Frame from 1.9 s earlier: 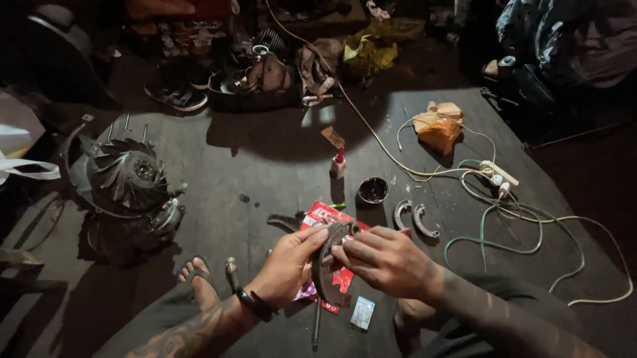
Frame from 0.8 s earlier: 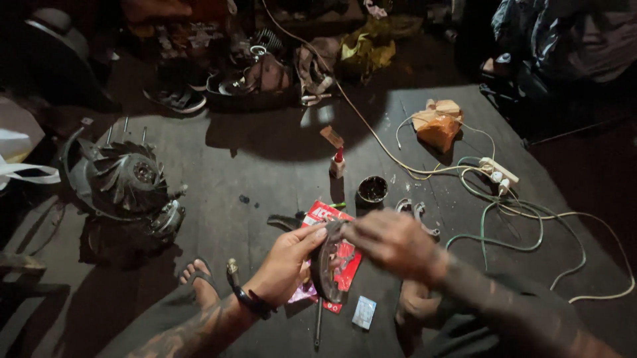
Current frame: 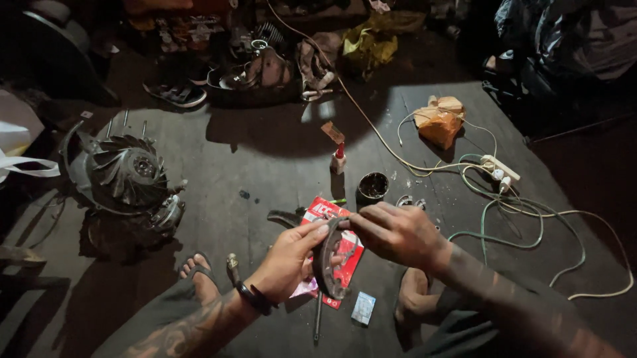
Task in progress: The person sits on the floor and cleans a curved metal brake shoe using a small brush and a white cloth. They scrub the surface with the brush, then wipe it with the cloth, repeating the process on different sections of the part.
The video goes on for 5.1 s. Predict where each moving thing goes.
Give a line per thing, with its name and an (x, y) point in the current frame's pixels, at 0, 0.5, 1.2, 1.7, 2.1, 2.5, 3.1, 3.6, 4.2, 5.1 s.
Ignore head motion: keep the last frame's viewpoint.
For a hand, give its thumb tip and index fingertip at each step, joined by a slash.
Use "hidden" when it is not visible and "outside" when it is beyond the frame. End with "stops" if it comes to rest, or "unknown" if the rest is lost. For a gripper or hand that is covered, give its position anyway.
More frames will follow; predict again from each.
right hand: (353, 230)/(348, 216) (355, 248)/(345, 233) (360, 230)/(353, 221) (358, 233)/(351, 224) (358, 236)/(349, 224) (345, 255)/(341, 242) (346, 258)/(343, 242) (356, 244)/(347, 230) (357, 245)/(346, 231) (351, 245)/(347, 231)

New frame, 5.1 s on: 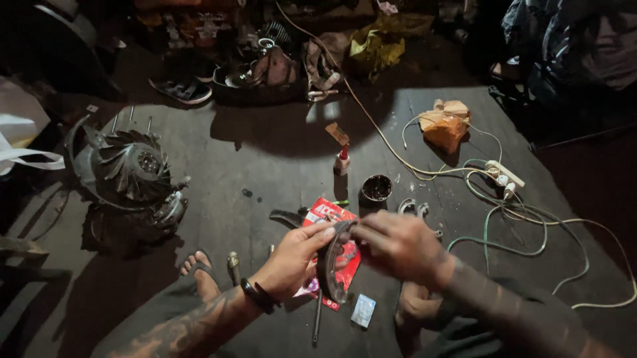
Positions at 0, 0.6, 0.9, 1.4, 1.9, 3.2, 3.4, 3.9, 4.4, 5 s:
small red-handled brush: hidden (383, 228) (382, 229) (386, 221) hidden (412, 201) (388, 220) (395, 211) (390, 222) (389, 226)
left hand: (333, 231)/(347, 227) (332, 230)/(347, 224) (333, 230)/(348, 227) (331, 226)/(346, 223) (334, 230)/(348, 232) (320, 220)/(336, 210) (325, 220)/(342, 211) (327, 222)/(346, 220) (333, 237)/(350, 234) (342, 247)/(347, 221)
right hand: (355, 247)/(352, 232) (349, 257)/(344, 241) (349, 258)/(345, 244) (364, 230)/(354, 220) (360, 233)/(353, 224) (392, 204)/(383, 191) (363, 232)/(358, 219) (365, 220)/(364, 205) (359, 227)/(354, 209) (363, 227)/(356, 218)

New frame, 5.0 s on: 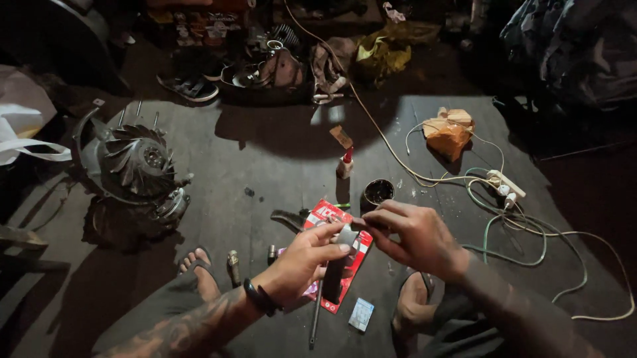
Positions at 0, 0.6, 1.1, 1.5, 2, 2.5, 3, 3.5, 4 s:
curved metal brake shoe: (337, 264) (343, 270) (344, 274) (344, 275) (344, 274) (344, 276) (344, 274) (344, 273) (341, 266)
left hand: (347, 249)/(352, 224) (358, 272)/(366, 239) (361, 281)/(373, 252) (360, 282)/(372, 248) (360, 280)/(368, 242) (359, 285)/(369, 246) (358, 281)/(371, 245) (359, 280)/(369, 242) (355, 276)/(361, 237)
right hand: (368, 230)/(363, 221) (375, 236)/(367, 229) (375, 248)/(364, 237) (381, 262)/(358, 245) (380, 238)/(371, 236) (375, 256)/(358, 247) (381, 256)/(361, 246) (385, 238)/(372, 234) (376, 256)/(363, 243)

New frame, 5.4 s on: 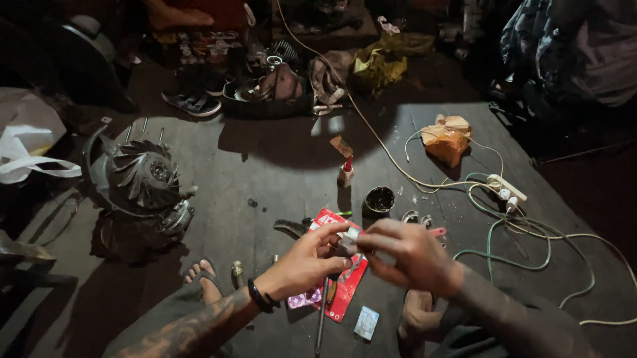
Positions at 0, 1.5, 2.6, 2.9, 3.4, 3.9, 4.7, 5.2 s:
right hand: (368, 252)/(353, 242) (370, 253)/(356, 244) (365, 259)/(353, 249) (368, 258)/(355, 244) (363, 266)/(349, 257) (368, 257)/(356, 245) (373, 243)/(359, 237) (375, 248)/(361, 239)

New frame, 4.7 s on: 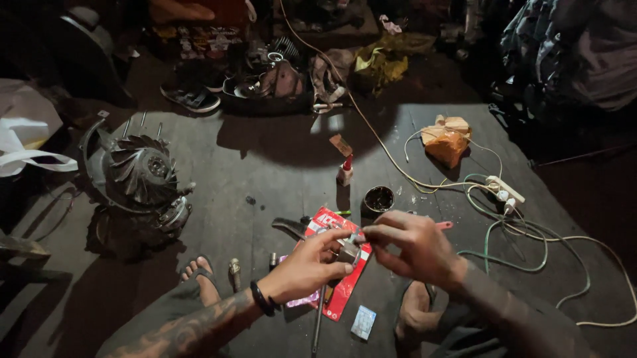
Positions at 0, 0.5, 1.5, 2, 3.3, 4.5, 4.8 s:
small red-handled brush: (402, 232) (400, 233) (391, 241) (398, 228) (392, 246) stops
right hand: (374, 242)/(361, 236) (376, 247)/(362, 238) (366, 260)/(354, 249) (376, 245)/(363, 235) (363, 267)/(351, 255) (366, 256)/(354, 245) (365, 254)/(355, 244)

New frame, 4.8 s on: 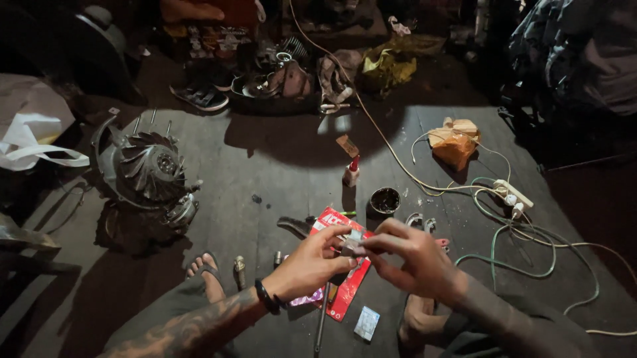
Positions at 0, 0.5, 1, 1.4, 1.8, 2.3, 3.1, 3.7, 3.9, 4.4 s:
small red-handled brush: (397, 246) (407, 234) (406, 235) (409, 233) (400, 248) (404, 241) (406, 239) (405, 239) (400, 246) (398, 252)
left hand: (356, 263)/(355, 227) (356, 264)/(356, 230) (354, 265)/(354, 230) (354, 266)/(356, 232) (355, 267)/(357, 233) (353, 268)/(356, 235) (354, 271)/(356, 237) stops
right hand: (372, 255)/(361, 245) (378, 237)/(373, 231) (377, 242)/(367, 234) (377, 244)/(367, 234) (371, 257)/(360, 248) (379, 245)/(366, 238) (374, 249)/(363, 238) (374, 243)/(363, 235) (372, 255)/(356, 243) (370, 263)/(356, 251)

